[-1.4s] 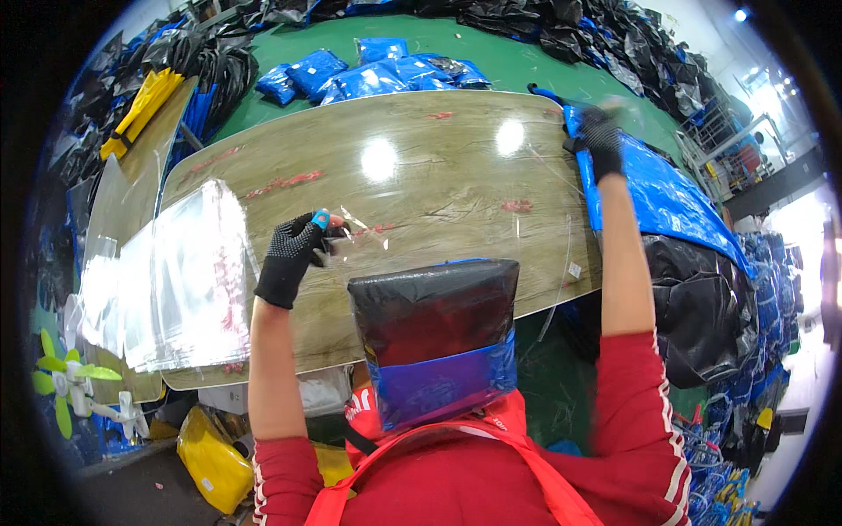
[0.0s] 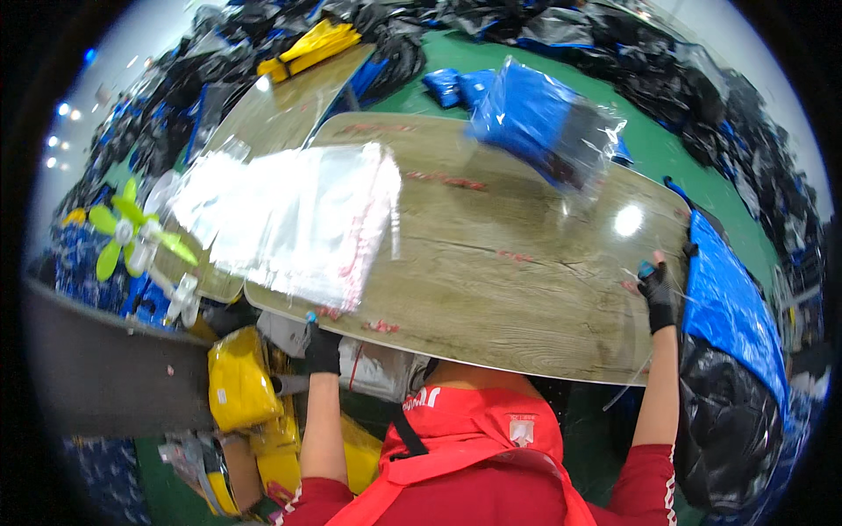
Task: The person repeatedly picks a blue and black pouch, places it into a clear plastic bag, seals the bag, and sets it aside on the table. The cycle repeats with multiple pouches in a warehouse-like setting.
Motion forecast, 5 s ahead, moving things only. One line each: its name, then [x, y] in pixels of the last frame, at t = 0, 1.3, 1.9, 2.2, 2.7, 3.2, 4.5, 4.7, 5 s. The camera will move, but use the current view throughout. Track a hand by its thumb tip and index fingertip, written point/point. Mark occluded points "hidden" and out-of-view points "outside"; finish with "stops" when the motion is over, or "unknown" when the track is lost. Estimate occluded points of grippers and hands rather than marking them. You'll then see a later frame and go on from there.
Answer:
blue and black pouch: [730, 342] [679, 374] [597, 315] [575, 300] [553, 285] [554, 303] [573, 272] [571, 276] [575, 270]
left hand: [305, 316]/[316, 315] [496, 223]/[502, 238] [420, 166]/[412, 147] [348, 200]/[334, 179] [597, 314]/[613, 280] [611, 309]/[613, 281] [650, 268]/[659, 265] [644, 268]/[649, 264] [650, 324]/[662, 294]
right hand: [642, 265]/[644, 255] [585, 482]/[581, 462] [718, 336]/[718, 339] [691, 298]/[703, 304] [646, 308]/[654, 306] [697, 331]/[697, 346] [658, 279]/[655, 283] [672, 269]/[672, 265] [727, 271]/[736, 284]

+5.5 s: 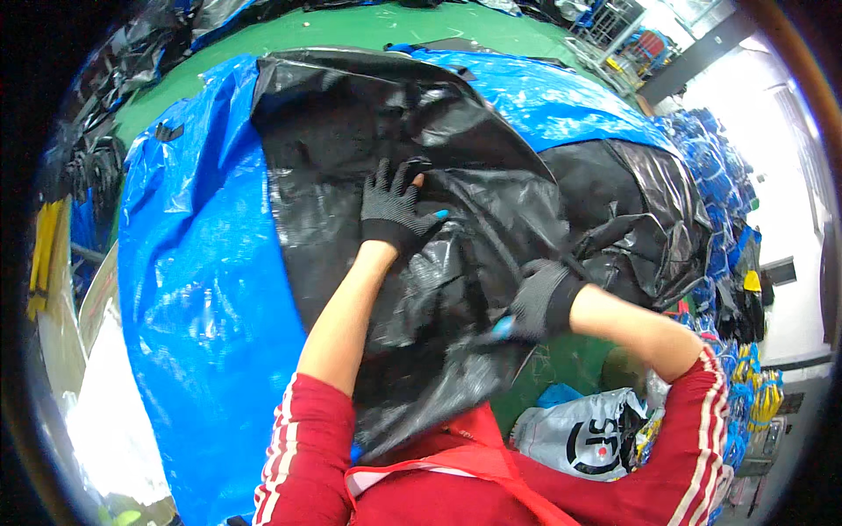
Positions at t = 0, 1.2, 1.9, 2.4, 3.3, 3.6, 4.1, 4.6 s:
blue and black pouch: [309, 270] [326, 306] [344, 314] [352, 320] [340, 315] [350, 322] [317, 309] [320, 329]
left hand: [444, 214]/[417, 173] [292, 359]/[264, 318] [400, 458]/[388, 426] [345, 325]/[329, 281] [408, 303]/[402, 253] [431, 290]/[425, 258] [425, 276]/[428, 246] [176, 452]/[174, 432]
right hand: [502, 315]/[518, 293] [444, 290]/[424, 273] [459, 361]/[432, 334] [428, 274]/[425, 221] [487, 243]/[481, 212] [494, 330]/[485, 317] [396, 225]/[405, 217] [443, 209]/[457, 205]

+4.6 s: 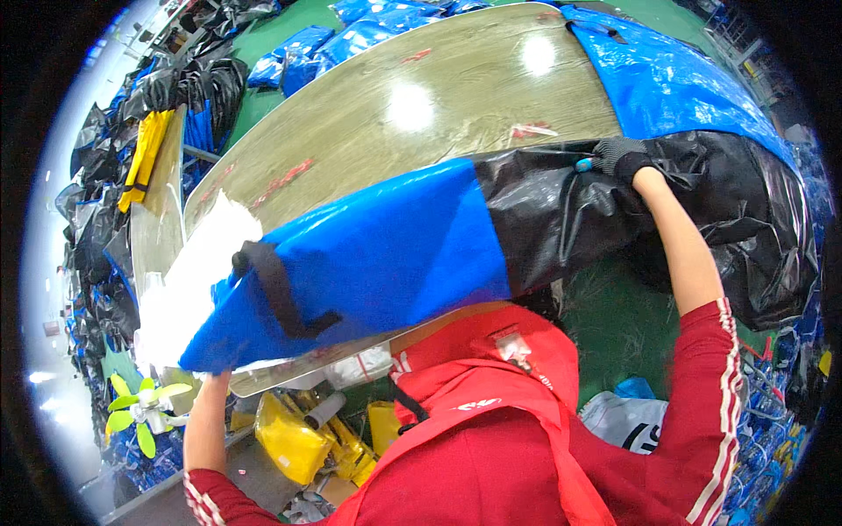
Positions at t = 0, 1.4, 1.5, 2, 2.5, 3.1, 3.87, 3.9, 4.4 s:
blue and black pouch: [447, 243] [449, 230] [457, 224] [425, 233] [429, 225] [419, 240] [402, 237] [404, 238] [490, 221]
left hand: [256, 335]/[262, 316] [549, 240]/[533, 175] [559, 233]/[540, 170] [577, 223]/[565, 180] [468, 245]/[466, 188] [309, 259]/[306, 228] [250, 290]/[268, 280] [249, 292]/[268, 281] [552, 156]/[521, 140]
right hand: [587, 160]/[599, 160] [579, 218]/[585, 181] [618, 222]/[638, 202] [544, 259]/[546, 199] [502, 240]/[506, 180] [429, 238]/[435, 175] [365, 217]/[363, 185] [363, 219]/[360, 187] [434, 290]/[422, 271]

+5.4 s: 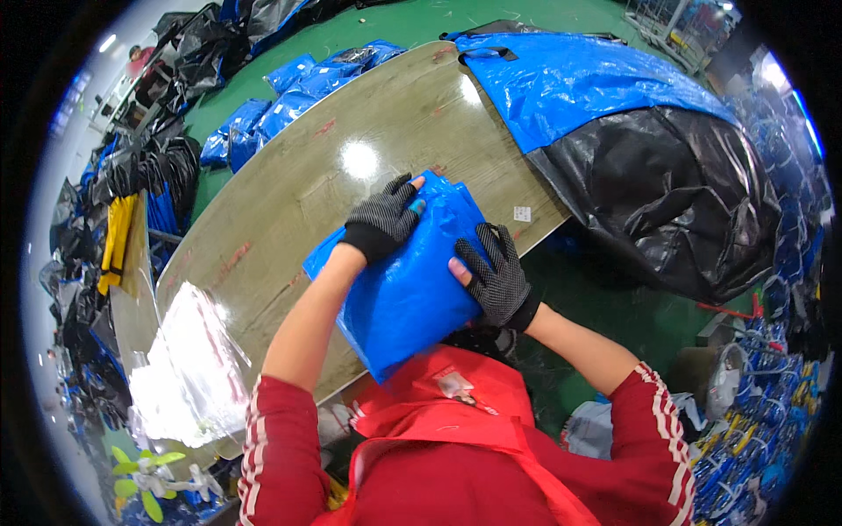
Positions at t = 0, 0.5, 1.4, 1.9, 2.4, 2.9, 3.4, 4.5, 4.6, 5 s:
blue and black pouch: [401, 274] [437, 228] [464, 245] [466, 227] [446, 288] [433, 305] [363, 390] [369, 379] [369, 379] [379, 381]
clear plastic bag: hidden [185, 380] [253, 325] [298, 310] [275, 311] [280, 307] [289, 295] [313, 265] [311, 264] [337, 266]
left hand: [422, 209]/[413, 183] [383, 277]/[387, 272] [262, 329]/[258, 325] [408, 382]/[405, 375] [316, 342]/[301, 332] [313, 309]/[310, 308] [310, 356]/[305, 354] [299, 346]/[285, 329] [298, 347]/[284, 329] [323, 370]/[316, 352]
right hand: [461, 314]/[451, 262] [495, 260]/[496, 256] [525, 246]/[522, 236] [534, 241]/[526, 238] [511, 277]/[508, 273] [493, 276]/[497, 269] [384, 259]/[387, 274] [412, 298]/[413, 295] [414, 298]/[416, 295] [415, 330]/[416, 305]

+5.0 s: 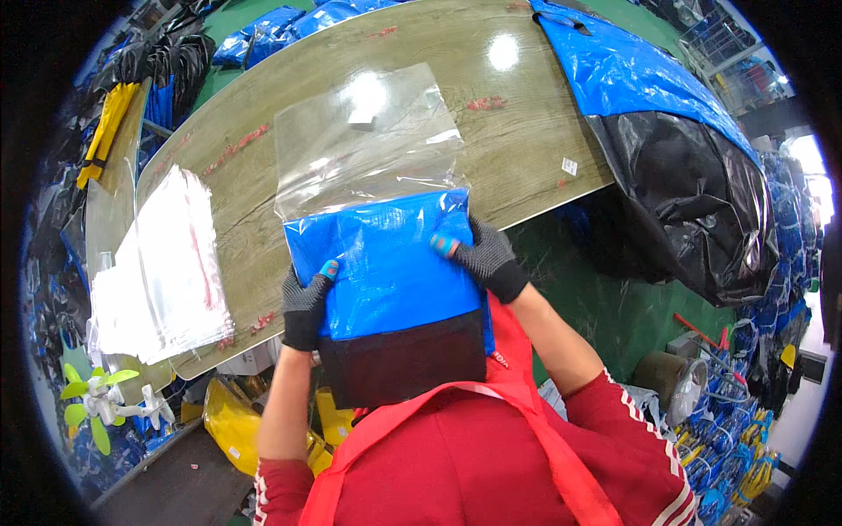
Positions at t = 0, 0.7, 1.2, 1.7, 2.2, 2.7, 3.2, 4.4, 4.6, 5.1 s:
blue and black pouch: [391, 300] [407, 299] [410, 297] [406, 307] [397, 309] [424, 296] [430, 297] [393, 126] [385, 114] [363, 81]
clear plastic bag: [371, 164] [386, 171] [406, 217] [376, 222] [387, 252] [417, 232] [417, 262] [390, 146] [386, 135] [347, 39]
left hand: [325, 278]/[316, 259] [300, 253]/[305, 237] [347, 324]/[347, 313] [340, 333]/[338, 327] [374, 367]/[362, 332] [328, 306]/[311, 272] [388, 387]/[387, 351] [324, 194]/[269, 115] [290, 164]/[239, 117] [56, 173]/[106, 107]
right hand: [452, 247]/[452, 223] [469, 208]/[481, 202] [474, 326]/[477, 315] [475, 253]/[475, 255] [463, 331]/[465, 271] [487, 295]/[485, 276] [489, 286]/[482, 259] [488, 180]/[606, 55] [543, 80]/[519, 61] outside

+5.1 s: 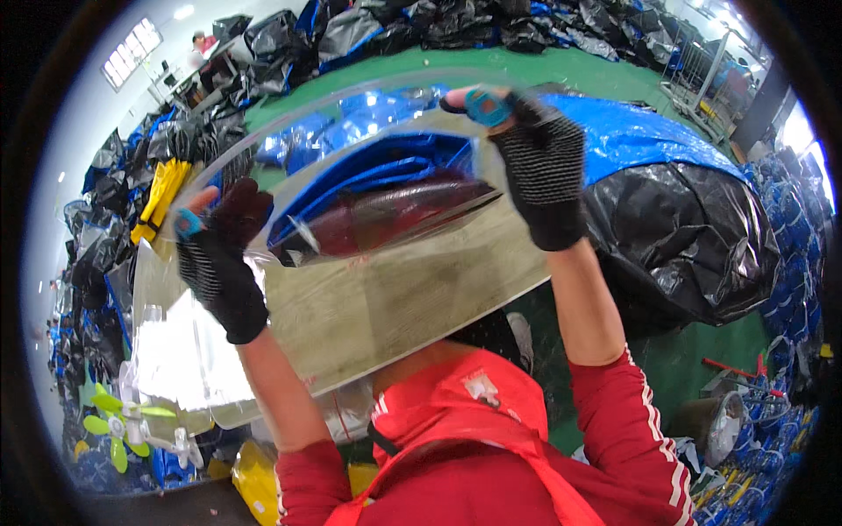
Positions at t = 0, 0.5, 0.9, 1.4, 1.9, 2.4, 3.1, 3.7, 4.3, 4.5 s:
blue and black pouch: [382, 197] [433, 350] [420, 342] [420, 334] [415, 321] [439, 337] [382, 101] hidden hidden hidden
clear plastic bag: [368, 171] [423, 320] [415, 313] [416, 312] [415, 321] [438, 330] [382, 101] hidden hidden hidden
blue and black pouch: [658, 178] [658, 178] [658, 178] [658, 178] [658, 178] [658, 178] [592, 273] [442, 254] [391, 293] [401, 272]
left hand: [182, 213]/[212, 186] [323, 237]/[345, 239] [328, 240]/[346, 242] [321, 239]/[338, 241] [332, 329]/[344, 312] [371, 323]/[345, 303] [360, 193]/[384, 209] [220, 262]/[210, 254] [427, 241]/[419, 201] [458, 250]/[451, 218]
right hand: [473, 113]/[463, 96] [465, 201]/[474, 196] [349, 241]/[343, 234] [551, 77]/[554, 82] [506, 278]/[481, 262] [512, 248]/[515, 217] [519, 436]/[504, 434] [444, 329]/[437, 308] [521, 190]/[532, 193] [604, 113]/[616, 116]

